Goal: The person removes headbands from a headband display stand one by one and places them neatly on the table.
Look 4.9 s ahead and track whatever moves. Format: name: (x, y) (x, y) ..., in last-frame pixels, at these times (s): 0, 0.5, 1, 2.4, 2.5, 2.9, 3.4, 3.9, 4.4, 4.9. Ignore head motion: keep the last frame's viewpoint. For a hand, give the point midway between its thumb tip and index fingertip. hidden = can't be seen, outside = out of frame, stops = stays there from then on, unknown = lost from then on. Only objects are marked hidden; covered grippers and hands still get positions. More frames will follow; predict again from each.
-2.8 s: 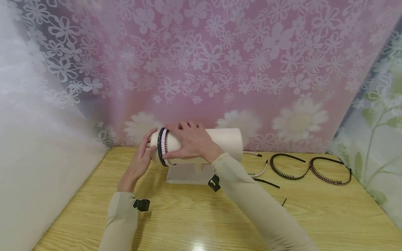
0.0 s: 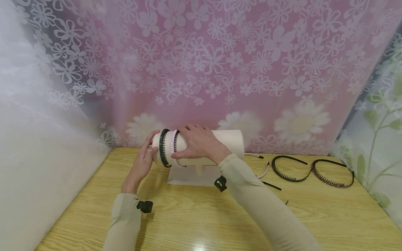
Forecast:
pink toothed headband: (173, 146) (175, 145) (179, 145) (189, 146) (189, 146) (192, 146) (195, 146) (198, 146) (204, 146) (210, 146)
right hand: (179, 142) (181, 142) (185, 141) (194, 142) (195, 142) (197, 143) (200, 142) (204, 142) (208, 142) (214, 142)

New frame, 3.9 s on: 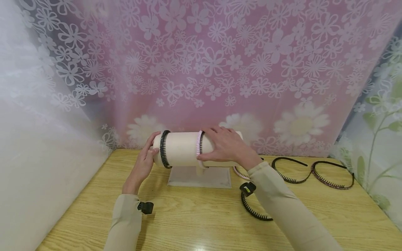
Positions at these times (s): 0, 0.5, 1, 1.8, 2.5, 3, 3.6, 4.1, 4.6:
pink toothed headband: (199, 147) (204, 147) (210, 147) (218, 147) (227, 146) (233, 146) (236, 145) stops
right hand: (204, 143) (209, 143) (214, 143) (222, 142) (231, 142) (236, 142) (238, 144) (240, 145) (243, 149)

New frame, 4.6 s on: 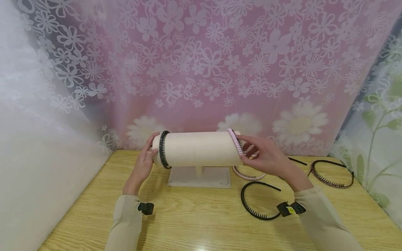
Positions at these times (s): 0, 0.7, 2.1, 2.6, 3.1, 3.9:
pink toothed headband: (237, 144) (237, 144) (264, 151) (276, 162) (293, 175) (316, 193)
right hand: (242, 149) (244, 150) (273, 160) (285, 172) (302, 186) (328, 204)

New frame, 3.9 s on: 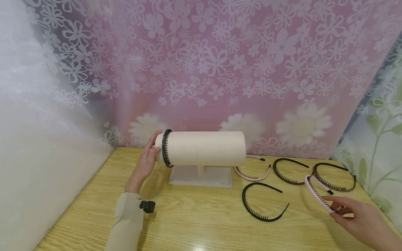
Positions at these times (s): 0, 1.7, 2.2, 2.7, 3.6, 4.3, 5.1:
pink toothed headband: (319, 195) hidden hidden (340, 212) stops

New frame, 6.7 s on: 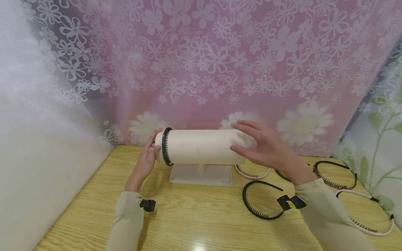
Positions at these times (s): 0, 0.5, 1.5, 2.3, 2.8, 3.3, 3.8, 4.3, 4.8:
right hand: (236, 139) (224, 138) (207, 137) (193, 140) (187, 142) (181, 142) (174, 144) (171, 143) (170, 143)

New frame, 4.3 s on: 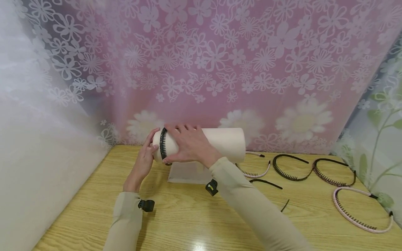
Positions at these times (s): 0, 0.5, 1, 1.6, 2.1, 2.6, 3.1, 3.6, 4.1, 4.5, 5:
black toothed headband: (163, 145) (162, 145) (163, 144) (164, 145) (167, 145) (171, 145) (171, 146) (172, 145) (177, 145) (182, 145) (187, 145)
right hand: (169, 143) (168, 142) (169, 142) (169, 141) (172, 141) (175, 141) (174, 141) (175, 141) (180, 140) (185, 139) (190, 139)

